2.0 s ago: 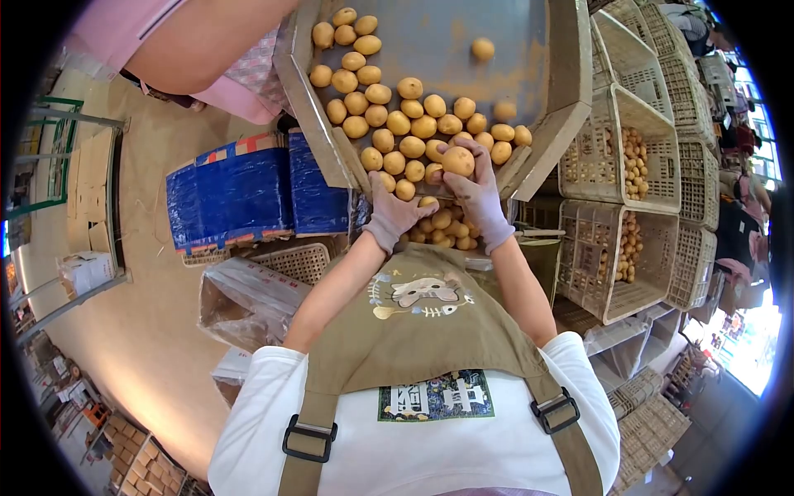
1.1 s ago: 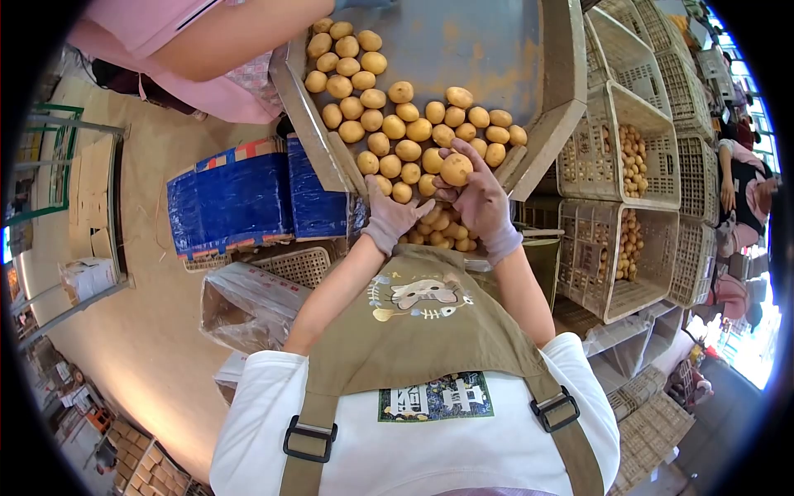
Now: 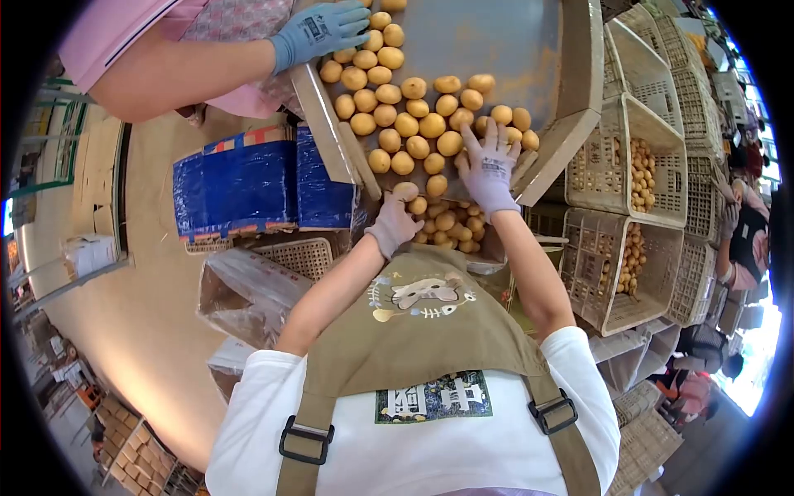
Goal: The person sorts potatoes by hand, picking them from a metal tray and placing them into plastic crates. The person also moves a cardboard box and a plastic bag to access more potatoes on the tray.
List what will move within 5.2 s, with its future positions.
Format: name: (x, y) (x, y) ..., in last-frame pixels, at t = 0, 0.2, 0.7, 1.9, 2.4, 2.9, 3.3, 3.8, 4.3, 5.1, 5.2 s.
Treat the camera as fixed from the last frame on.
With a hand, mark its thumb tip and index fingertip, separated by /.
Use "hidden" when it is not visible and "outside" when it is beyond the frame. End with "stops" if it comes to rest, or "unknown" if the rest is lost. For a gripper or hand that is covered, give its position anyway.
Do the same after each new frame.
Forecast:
yellow potato: hidden hidden hidden (460, 110) (470, 141) (478, 163) (485, 175) hidden hidden hidden hidden
left hand: (411, 190)/(417, 186) (407, 188)/(418, 186) (380, 171)/(417, 170) (380, 168)/(422, 166) (376, 166)/(418, 165) (383, 167)/(426, 163) (379, 168)/(422, 161) (380, 165)/(423, 161) (379, 168)/(414, 165) (394, 168)/(424, 162) (392, 167)/(419, 169)
right hand: (469, 153)/(463, 123) (424, 169)/(409, 144) (456, 214)/(445, 182) (457, 123)/(461, 108) (471, 159)/(471, 116) (458, 170)/(473, 144) (468, 185)/(484, 159) (437, 147)/(433, 123) (449, 112)/(430, 105) (498, 214)/(500, 199) (477, 188)/(483, 167)

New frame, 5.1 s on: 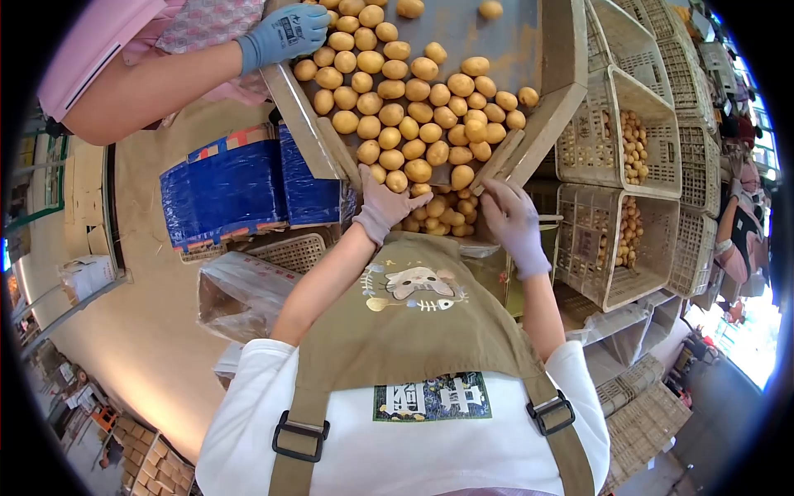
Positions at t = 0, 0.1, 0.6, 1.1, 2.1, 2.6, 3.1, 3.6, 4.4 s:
yellow potato: hidden hidden (456, 107) (421, 94) (647, 60) hidden hidden hidden hidden
left hand: (377, 158)/(408, 150) (375, 157)/(404, 157) (361, 159)/(393, 159) (358, 159)/(396, 157) (363, 156)/(401, 155) (396, 178)/(402, 169) (375, 153)/(403, 164) (362, 159)/(406, 164) (366, 157)/(408, 156)
right hand: (488, 198)/(488, 182) (464, 173)/(469, 150) (445, 117)/(450, 106) (422, 106)/(437, 72) (572, 96)/(575, 73) (450, 183)/(449, 162) (470, 131)/(469, 115) (458, 131)/(462, 112) (421, 186)/(412, 170)

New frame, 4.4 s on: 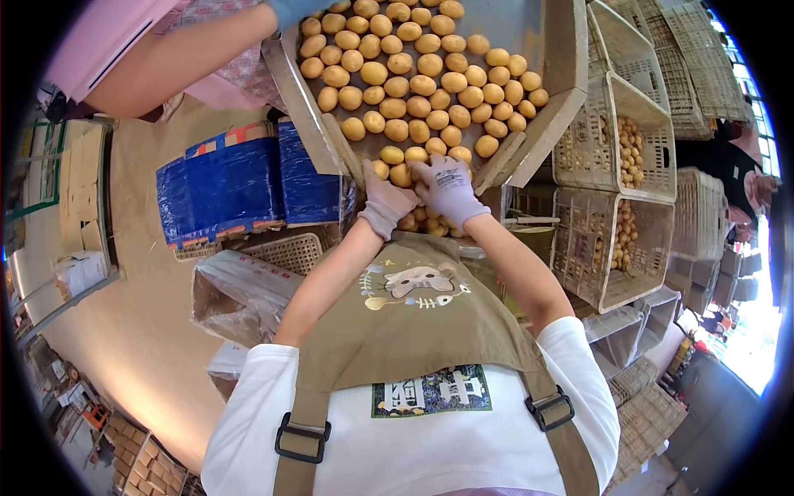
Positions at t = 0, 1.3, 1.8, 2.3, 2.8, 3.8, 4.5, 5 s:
yellow potato: hidden hidden hidden (443, 224) (477, 210) (672, 259) hidden hidden
left hand: (369, 156)/(410, 156) (366, 140)/(403, 144) (367, 143)/(404, 144) (378, 152)/(408, 153) (382, 152)/(410, 147) (389, 147)/(419, 142) (384, 153)/(402, 149) (376, 152)/(408, 153)
right hand: (422, 185)/(414, 170) (441, 180)/(439, 165) (421, 206)/(428, 199) (433, 233)/(448, 213) (464, 219)/(487, 198) (618, 192)/(633, 179) (419, 183)/(416, 158) (438, 178)/(433, 144)

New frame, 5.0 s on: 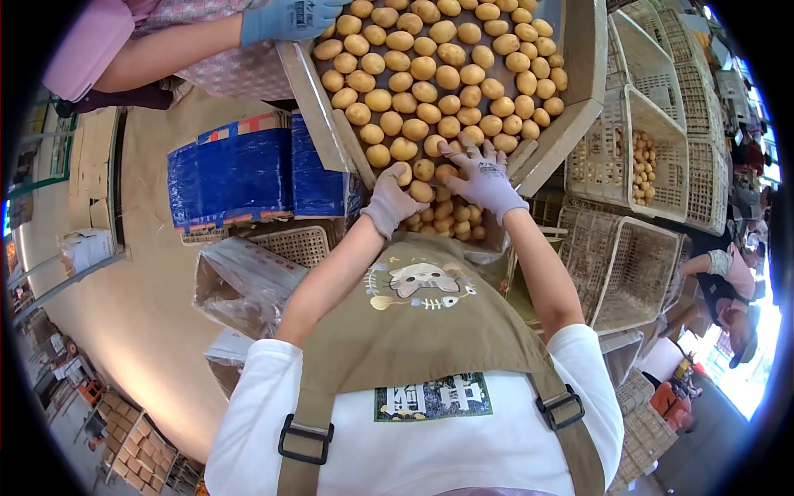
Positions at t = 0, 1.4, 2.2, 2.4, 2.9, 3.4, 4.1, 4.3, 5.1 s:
yellow potato: hidden hidden hidden (484, 60) (554, 256) hidden hidden hidden hidden
left hand: (385, 152)/(418, 155) (372, 151)/(420, 155) (373, 149)/(418, 149) (369, 149)/(417, 147) (370, 150)/(412, 148) (395, 161)/(412, 157) (388, 190)/(395, 193) (325, 275)/(326, 269) (283, 320)/(282, 321)
right hand: (446, 182)/(443, 147) (472, 137)/(473, 112) (517, 138)/(523, 113) (476, 61)/(479, 46) (535, 269)/(553, 253) (470, 154)/(479, 128) (411, 177)/(415, 134) (410, 178)/(415, 134) unknown

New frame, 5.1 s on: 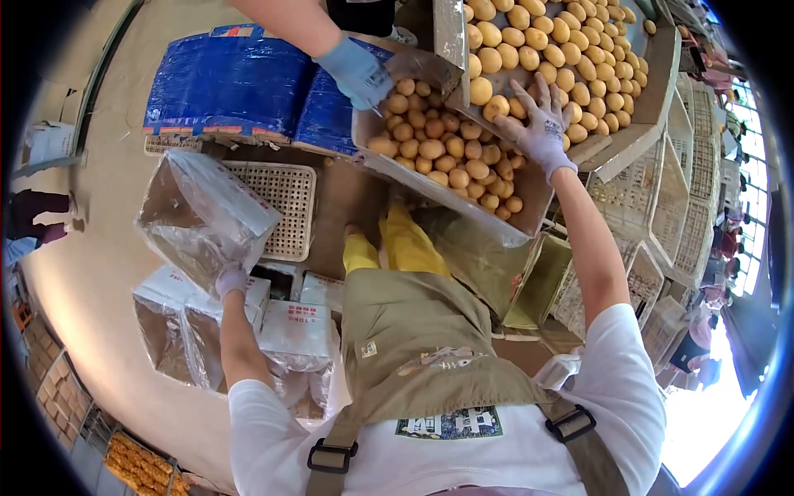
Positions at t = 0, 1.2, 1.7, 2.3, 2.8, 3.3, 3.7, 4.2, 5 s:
plastic-lined cardboard box: (205, 221) (405, 187) (450, 183) stops
yellow potato: hidden hidden hidden (257, 42) (290, 5) outside (395, 22) hidden hidden
left hand: (244, 265)/(241, 267) (539, 224)/(524, 213) (350, 86)/(342, 84) (282, 41)/(269, 43) (293, 12)/outside outside outside (326, 8)/(309, 11) (490, 127)/(479, 154)

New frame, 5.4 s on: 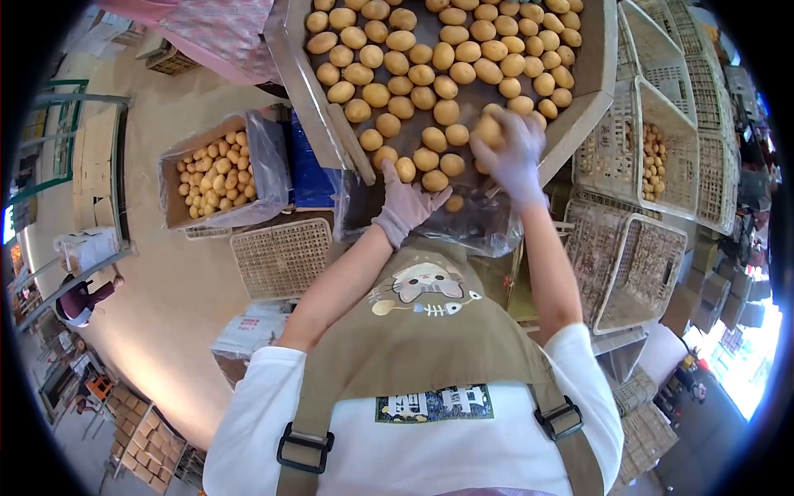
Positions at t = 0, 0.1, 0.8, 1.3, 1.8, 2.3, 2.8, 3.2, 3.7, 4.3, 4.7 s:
yellow potato: (489, 129) (530, 209) hidden hidden hidden hidden hidden hidden hidden hidden hidden
yellow potato: hidden hidden hidden hidden hidden hidden hidden (420, 109) (633, 140) hidden hidden
left hand: (382, 157)/(424, 157) (385, 158)/(424, 155) (376, 153)/(416, 155) (388, 153)/(407, 150) (368, 150)/(415, 150) (370, 153)/(413, 152) (382, 155)/(403, 162) (372, 153)/(416, 157) (372, 148)/(416, 148) (376, 151)/(412, 152) (397, 153)/(407, 148)
right hand: (481, 138)/(495, 112) (515, 210)/(537, 190) (461, 189)/(463, 163) (441, 145)/(453, 111) (463, 81)/(459, 59) (539, 234)/(552, 213) (449, 154)/(453, 122) (425, 136)/(412, 113) (579, 155)/(596, 132) (468, 174)/(470, 147) (450, 151)/(452, 116)

